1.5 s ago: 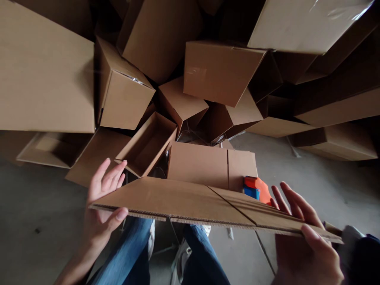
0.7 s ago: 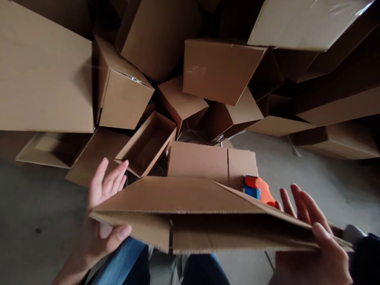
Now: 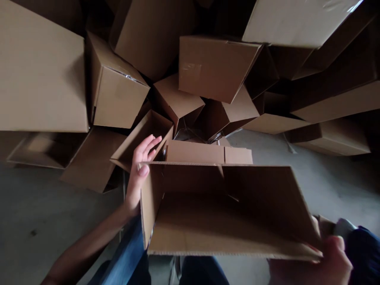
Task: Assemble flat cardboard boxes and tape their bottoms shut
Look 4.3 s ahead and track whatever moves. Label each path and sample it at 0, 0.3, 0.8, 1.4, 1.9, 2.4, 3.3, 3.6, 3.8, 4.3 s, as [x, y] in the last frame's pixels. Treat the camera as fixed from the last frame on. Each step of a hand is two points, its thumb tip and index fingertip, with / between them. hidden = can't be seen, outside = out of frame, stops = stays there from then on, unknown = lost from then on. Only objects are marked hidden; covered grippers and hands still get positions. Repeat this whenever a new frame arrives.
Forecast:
long brown cardboard box: [223, 210] [220, 207] [222, 197] [215, 190] [212, 191] [205, 194] stops
left hand: [145, 165]/[151, 135] [129, 163]/[141, 140] [148, 161]/[160, 136] [184, 166]/[170, 136] [182, 167]/[167, 138] [176, 166]/[163, 151] stops
right hand: [341, 237]/[296, 215] [328, 232]/[285, 199] [308, 226]/[289, 205] [252, 202]/[256, 164] [245, 176]/[251, 160] [236, 179]/[248, 159] [237, 180]/[245, 162] stops

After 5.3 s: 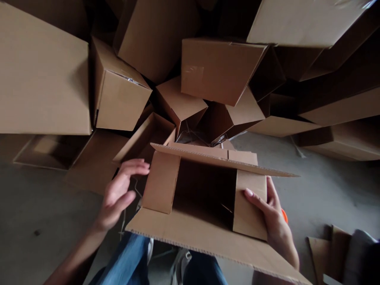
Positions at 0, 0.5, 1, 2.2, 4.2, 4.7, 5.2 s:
long brown cardboard box: [207, 202] [208, 204] [207, 202] [208, 199] [209, 186] stops
left hand: [139, 192]/[145, 171] [160, 258]/[168, 219] [157, 243]/[161, 216] [161, 220]/[160, 215] [168, 172]/[156, 144] [170, 171]/[158, 144] [171, 173]/[161, 144]
right hand: [244, 187]/[255, 167] [244, 186]/[254, 168] [245, 189]/[253, 167] [242, 185]/[252, 165] [314, 191]/[281, 166] [188, 205]/[212, 157] [197, 204]/[221, 167]

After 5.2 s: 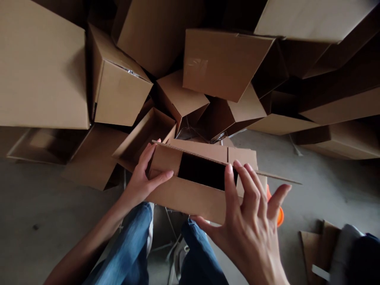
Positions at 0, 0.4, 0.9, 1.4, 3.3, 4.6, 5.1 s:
long brown cardboard box: [208, 182] [208, 182] [209, 183] [208, 184] [203, 184] [191, 180] [185, 186]
orange and blue tape dispenser: [277, 212] [277, 212] [277, 212] [277, 212] hidden [184, 203] [203, 210]
left hand: [172, 169]/[162, 140] [172, 178]/[159, 140] [170, 170]/[160, 140] [171, 169]/[160, 140] [171, 167]/[160, 139] [155, 176]/[167, 192] [174, 173]/[176, 198]
right hand: [198, 200]/[224, 163] [200, 207]/[213, 180] [205, 204]/[205, 178] [213, 210]/[200, 183] unknown

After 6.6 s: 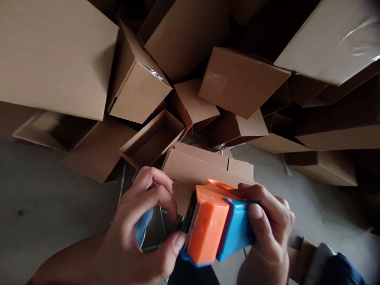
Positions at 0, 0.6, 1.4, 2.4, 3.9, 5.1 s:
orange and blue tape dispenser: [218, 223] [217, 224] [218, 223] [213, 221] [207, 224] [206, 224]
left hand: [178, 223]/[169, 224] [171, 216]/[165, 222] [162, 202]/[170, 214] [182, 200]/[167, 207] [175, 205]/[166, 211] [171, 202]/[164, 211]
right hand: [246, 203]/[230, 201] [244, 203]/[229, 203] [245, 201]/[229, 199] [242, 204]/[230, 205] [229, 220]/[223, 218] [231, 216]/[228, 214]

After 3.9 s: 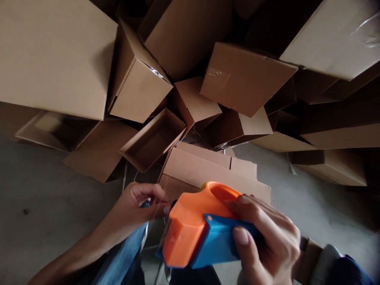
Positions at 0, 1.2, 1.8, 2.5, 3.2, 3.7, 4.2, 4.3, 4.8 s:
orange and blue tape dispenser: [208, 227] [207, 226] [207, 226] [208, 225] [198, 224] [206, 221] [230, 208] [228, 207] [221, 204]
left hand: [175, 206]/[166, 212] [171, 203]/[164, 212] [172, 203]/[164, 212] [173, 202]/[164, 212] [166, 188]/[156, 201] [140, 170]/[134, 179] [128, 156]/[122, 164] [128, 157]/[121, 165] [139, 159]/[127, 166]
right hand: [231, 223]/[225, 221] [233, 219]/[230, 217] [233, 219]/[230, 216] [230, 223]/[229, 213] [219, 231]/[207, 197] [236, 229]/[225, 191] [231, 215]/[238, 175] [230, 213]/[234, 174] [225, 209]/[228, 172]

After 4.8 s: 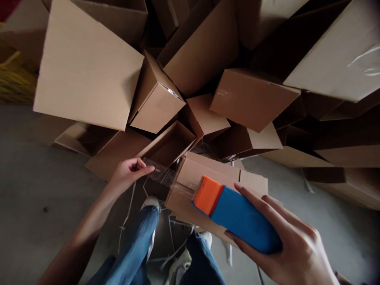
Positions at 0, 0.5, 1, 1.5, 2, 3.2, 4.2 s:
left hand: [156, 167]/[144, 172] [161, 169]/[150, 173] [164, 169]/[153, 174] [167, 170]/[156, 176] [178, 179]/[169, 179] [177, 179]/[173, 179] [179, 148]/[182, 143]
right hand: [236, 220]/[240, 183] [238, 220]/[242, 184] [239, 220]/[242, 186] [240, 223]/[243, 186] [243, 222]/[244, 187] [244, 223]/[243, 187] [239, 223]/[242, 187]

